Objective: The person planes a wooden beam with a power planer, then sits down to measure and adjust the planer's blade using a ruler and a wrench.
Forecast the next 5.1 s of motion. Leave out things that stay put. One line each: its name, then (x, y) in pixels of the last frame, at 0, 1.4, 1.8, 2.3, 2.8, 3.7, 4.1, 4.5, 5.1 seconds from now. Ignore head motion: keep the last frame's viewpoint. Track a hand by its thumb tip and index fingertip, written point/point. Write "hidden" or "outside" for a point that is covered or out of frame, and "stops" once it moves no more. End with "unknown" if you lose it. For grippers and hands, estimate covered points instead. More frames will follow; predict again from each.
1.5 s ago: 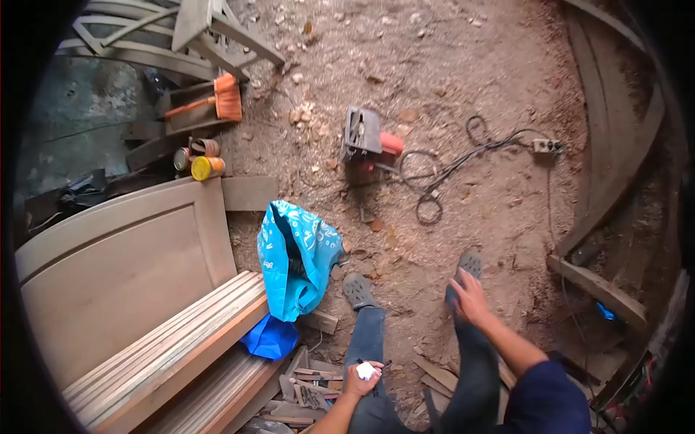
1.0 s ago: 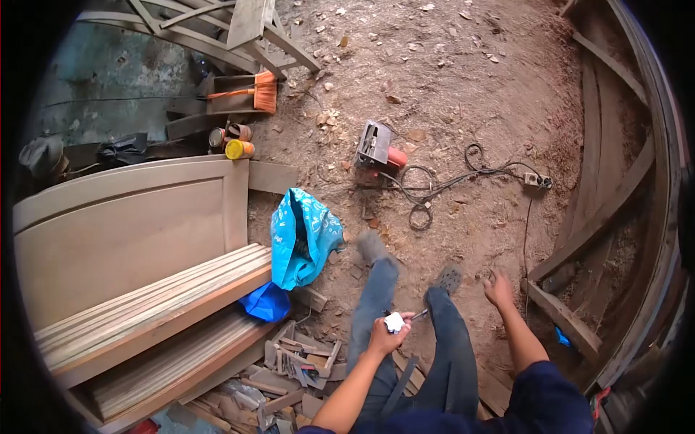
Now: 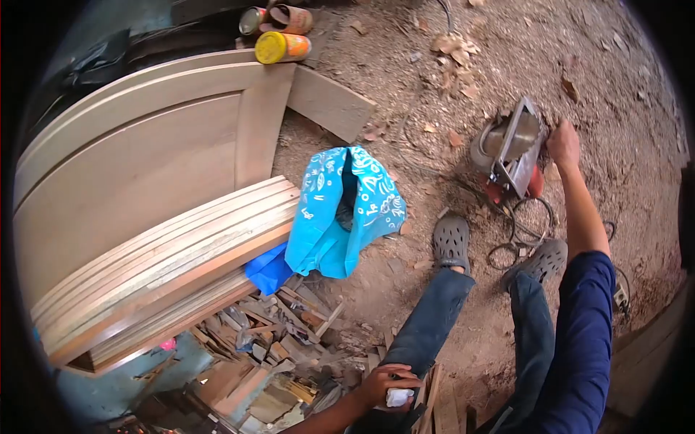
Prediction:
crumpled white wrapper: (399, 397) (420, 378) (331, 335) outside outside outside outside outside outside
black Y-shaped socket wrench: hidden (414, 401) (418, 430) outside outside outside hidden hidden hidden
black power plug with cord: (623, 308) (623, 308) (623, 308) (623, 308) (623, 308) (623, 308) (623, 308) (624, 311) (630, 332)
left hand: (410, 397)/(421, 383) (428, 395)/(427, 382) (346, 327)/(376, 319) outside outside outside outside outside outside
right hand: (557, 127)/(560, 124) (545, 408)/(554, 394) outside outside outside (622, 389)/(626, 381) (621, 314)/(623, 311) (622, 317)/(624, 316) (628, 340)/(638, 333)

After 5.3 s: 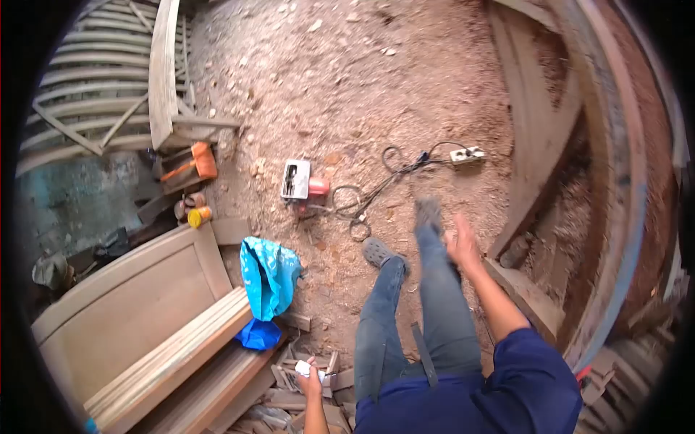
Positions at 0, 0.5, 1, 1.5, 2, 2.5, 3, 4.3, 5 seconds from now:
red electric planer: (583, 374) (583, 374) (562, 397) outside (416, 385) (371, 263) (380, 260) stops
crumpled white wrapper: (308, 371) (311, 351) (325, 373) (313, 401) (305, 391) (340, 333) (325, 301) (353, 277) (376, 236)
black Y-shaped socket wrench: hidden hidden hidden hidden hidden (351, 330) (341, 292) (402, 226) (388, 245)
left hand: (314, 368)/(312, 358) (318, 349)/(323, 344) (343, 392)/(333, 382) (318, 404)/(315, 399) (305, 393)/(303, 384) (341, 332)/(340, 322) (325, 300)/(326, 288) (355, 285)/(352, 277) (348, 284)/(353, 274)
right hand: (449, 233)/(455, 215) (557, 413)/(577, 406) (560, 412)/(567, 402) outside (421, 395)/(419, 383) (363, 283)/(362, 271) (376, 275)/(371, 267) (402, 227)/(406, 220) (369, 248)/(365, 239)

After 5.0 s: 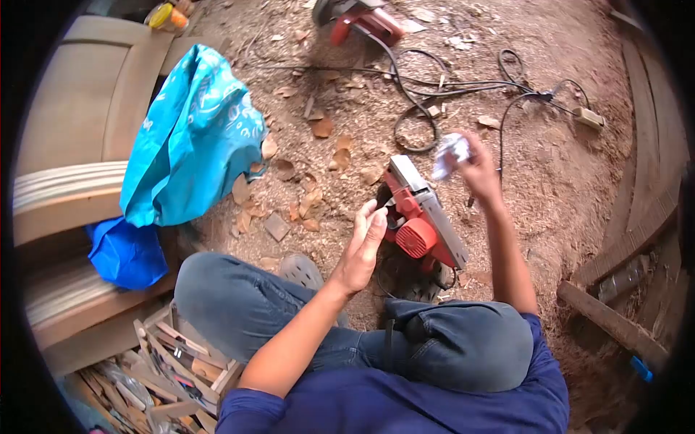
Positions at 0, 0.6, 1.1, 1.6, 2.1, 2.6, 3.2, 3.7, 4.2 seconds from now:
red electric planer: (421, 219) (421, 219) (421, 219) (421, 219) (421, 219) (420, 219) (387, 207) (371, 194) (369, 187)
crumpled white wrapper: (450, 155) (483, 130) stops
steel try square with red handle: hidden (158, 401) (168, 377) (121, 382) (506, 197) (521, 170) (515, 185) (424, 193) (397, 186)
left hand: (373, 210)/(380, 201) (174, 334)/(169, 328) (178, 370)/(179, 379) (118, 372)/(110, 381) (481, 247)/(465, 193) (421, 229)/(407, 232) (398, 229)/(386, 215) (380, 211)/(360, 200) (410, 254)/(413, 222)
right hand: (447, 160)/(447, 134) (477, 122)/(479, 101) (492, 129)/(498, 107) (472, 143)/(480, 116) (480, 177)/(448, 152) (515, 179)/(512, 176) (498, 191)/(494, 194) (424, 229)/(428, 224) (412, 228)/(417, 225)

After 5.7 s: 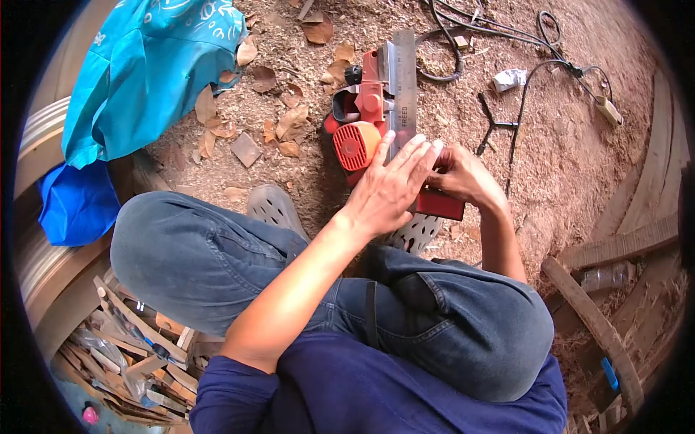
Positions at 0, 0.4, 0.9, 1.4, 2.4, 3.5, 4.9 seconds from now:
left hand: (412, 212)/(438, 145) (408, 211)/(437, 145) (408, 212)/(423, 182) stops
right hand: (420, 176)/(419, 171) (429, 170)/(429, 179) (412, 115)/(411, 115) (410, 107)/(402, 122) (407, 107)/(399, 114) (409, 108)/(404, 113) (410, 111)/(405, 114)

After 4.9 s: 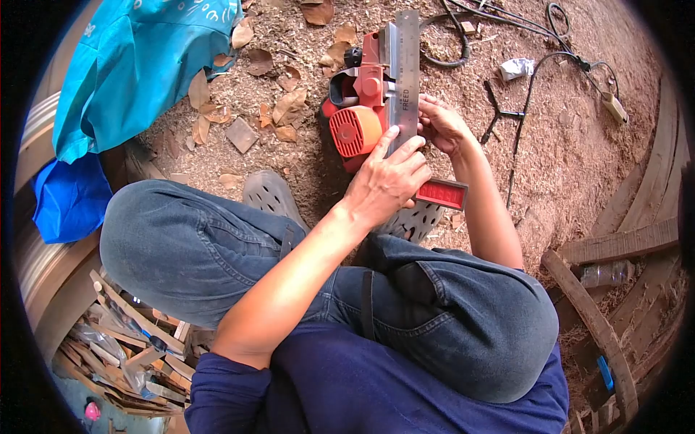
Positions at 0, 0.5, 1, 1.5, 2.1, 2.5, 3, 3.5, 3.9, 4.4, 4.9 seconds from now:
left hand: (407, 203)/(423, 172) (407, 202)/(423, 173) (408, 202)/(423, 172) (409, 202)/(424, 171) (408, 202)/(424, 172) (409, 202)/(425, 172) (416, 190)/(434, 164) stops

